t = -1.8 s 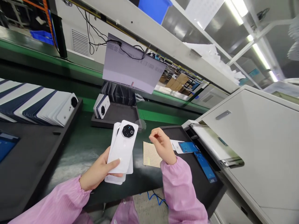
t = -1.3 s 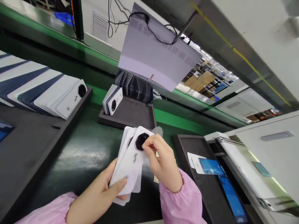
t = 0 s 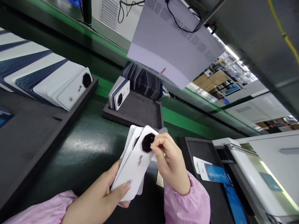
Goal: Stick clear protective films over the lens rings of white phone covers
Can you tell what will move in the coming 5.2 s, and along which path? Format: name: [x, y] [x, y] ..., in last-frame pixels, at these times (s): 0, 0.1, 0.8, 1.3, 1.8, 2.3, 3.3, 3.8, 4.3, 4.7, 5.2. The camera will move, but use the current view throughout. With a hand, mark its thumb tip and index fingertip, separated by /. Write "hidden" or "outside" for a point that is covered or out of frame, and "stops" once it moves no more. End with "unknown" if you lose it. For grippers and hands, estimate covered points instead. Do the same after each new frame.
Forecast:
white phone cover with black lens ring: [136, 164] [137, 163] [137, 164] [137, 163] [137, 163] [137, 163] [137, 163] [136, 162] [133, 161] [136, 169] [135, 172]
clear protective lens film: [163, 131] [164, 131] [166, 131] [166, 131] [167, 132] [167, 131] [166, 130] [166, 130] [163, 131] [173, 140] [173, 144]
tiny round arrow sticker: [151, 145] [151, 145] [153, 145] [148, 146] [153, 145] [150, 146] [150, 148] [151, 148] [156, 160] [161, 183] [157, 190]
left hand: [131, 179]/[132, 156] [131, 179]/[132, 156] [130, 180]/[131, 156] [125, 182]/[128, 159] [126, 181]/[128, 159] [125, 181]/[127, 158] [126, 182]/[127, 158] [127, 181]/[128, 157] [129, 180]/[128, 152] [131, 196]/[130, 158] [129, 202]/[130, 159]
right hand: [155, 146]/[153, 151] [156, 146]/[153, 151] [157, 146]/[156, 148] [154, 147]/[150, 151] [158, 150]/[155, 152] [155, 150]/[163, 145] [154, 151]/[163, 140] [154, 150]/[167, 140] [160, 163]/[177, 149] [167, 186]/[170, 177] [162, 195]/[162, 191]

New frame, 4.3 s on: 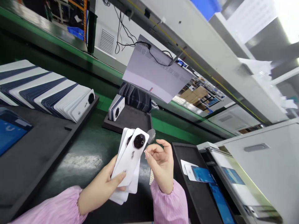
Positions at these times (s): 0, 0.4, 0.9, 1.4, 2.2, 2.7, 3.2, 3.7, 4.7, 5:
white phone cover with black lens ring: [130, 157] [132, 162] [132, 163] [132, 164] [137, 168] stops
bunch of white phone covers: [124, 149] [125, 150] [124, 152] [125, 152] [130, 156] [131, 157] stops
clear protective lens film: [151, 134] [157, 139] [156, 141] [157, 140] [167, 144] [169, 146] [168, 146] [169, 146] [169, 147] [170, 148]
tiny round arrow sticker: [145, 152] [149, 165] [146, 170] [151, 171] [147, 154] [148, 158] [149, 158] stops
left hand: [128, 170]/[126, 153] [130, 177]/[128, 156] [128, 181]/[128, 156] [129, 181]/[130, 157] [130, 184]/[132, 159] [130, 185]/[132, 162] [130, 186]/[134, 164] [131, 186]/[133, 162] [128, 187]/[131, 163] [128, 187]/[130, 163]
right hand: [148, 153]/[158, 143] [152, 166]/[154, 161] [149, 172]/[150, 171] [152, 174]/[151, 176] [150, 158]/[147, 158] [151, 159]/[149, 162] [152, 161]/[150, 165] [152, 161]/[149, 162] [152, 162]/[150, 165] [153, 163]/[152, 167]

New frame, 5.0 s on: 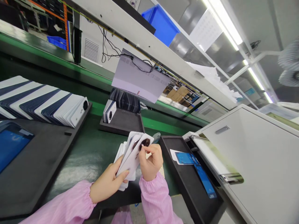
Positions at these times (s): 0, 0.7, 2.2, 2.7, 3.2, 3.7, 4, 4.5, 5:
right hand: [145, 148]/[144, 150] [144, 147]/[141, 149] [140, 151]/[137, 144] [140, 150]/[137, 143] stops

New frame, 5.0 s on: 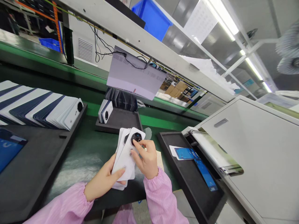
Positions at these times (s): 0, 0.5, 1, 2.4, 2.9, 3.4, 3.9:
white phone cover with black lens ring: [128, 154] [128, 154] [129, 154] [132, 165] [132, 166] [131, 165] [136, 159]
bunch of white phone covers: [121, 147] [121, 147] [122, 147] [122, 155] stops
clear protective lens film: [148, 133] [149, 133] [149, 134] [153, 141] [153, 142] stops
left hand: [126, 167]/[125, 151] [126, 166]/[124, 151] [127, 167]/[126, 152] [129, 170]/[125, 160] [129, 171]/[125, 161] [127, 171]/[125, 160] [129, 171]/[125, 164]
right hand: [134, 150]/[133, 141] [134, 151]/[133, 141] [135, 151]/[134, 141] [154, 146]/[149, 138] [155, 146]/[149, 139] [155, 145]/[150, 138] [151, 147]/[151, 139]

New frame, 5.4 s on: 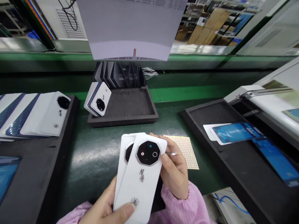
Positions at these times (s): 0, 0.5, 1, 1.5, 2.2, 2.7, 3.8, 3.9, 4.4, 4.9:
white phone cover with black lens ring: [140, 179] [137, 173] [128, 171] [126, 168] [124, 167] [138, 141] [94, 102] [94, 102] [93, 101] [79, 95]
bunch of white phone covers: [123, 167] [122, 162] [110, 163] [110, 160] [108, 158] [103, 172] [67, 168] [67, 168] [70, 165] [69, 154]
clear protective lens film: [172, 151] [169, 134] [148, 147] [130, 142] [129, 139] [153, 121] hidden hidden hidden hidden
tiny round arrow sticker: [143, 154] [140, 148] [128, 144] hidden hidden hidden hidden hidden hidden hidden
left hand: [132, 202]/[130, 174] [133, 196]/[131, 167] [124, 196]/[123, 163] [124, 190]/[124, 161] [123, 186]/[122, 160] [101, 188]/[108, 162] [68, 178]/[72, 159] [68, 177]/[72, 159] [73, 175]/[75, 157] [74, 167]/[77, 148]
right hand: [163, 154]/[162, 138] [179, 137]/[176, 136] [187, 150]/[179, 155] [136, 136]/[134, 140] [131, 136]/[130, 123] [159, 114]/[160, 112] [92, 106]/[96, 104] [91, 106]/[95, 104] [90, 103]/[93, 100] [84, 98]/[86, 100]

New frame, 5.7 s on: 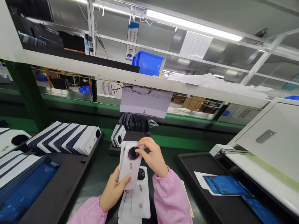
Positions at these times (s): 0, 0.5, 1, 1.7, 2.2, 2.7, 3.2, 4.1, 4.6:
bunch of white phone covers: [130, 166] [133, 172] [129, 175] [136, 181] stops
clear protective lens film: [134, 153] [138, 157] [144, 153] [152, 149] [149, 147] stops
left hand: [131, 176]/[130, 165] [134, 181]/[132, 169] [130, 178]/[128, 172] [136, 184]/[134, 179] stops
right hand: [137, 149]/[137, 147] [143, 155]/[142, 158] unknown

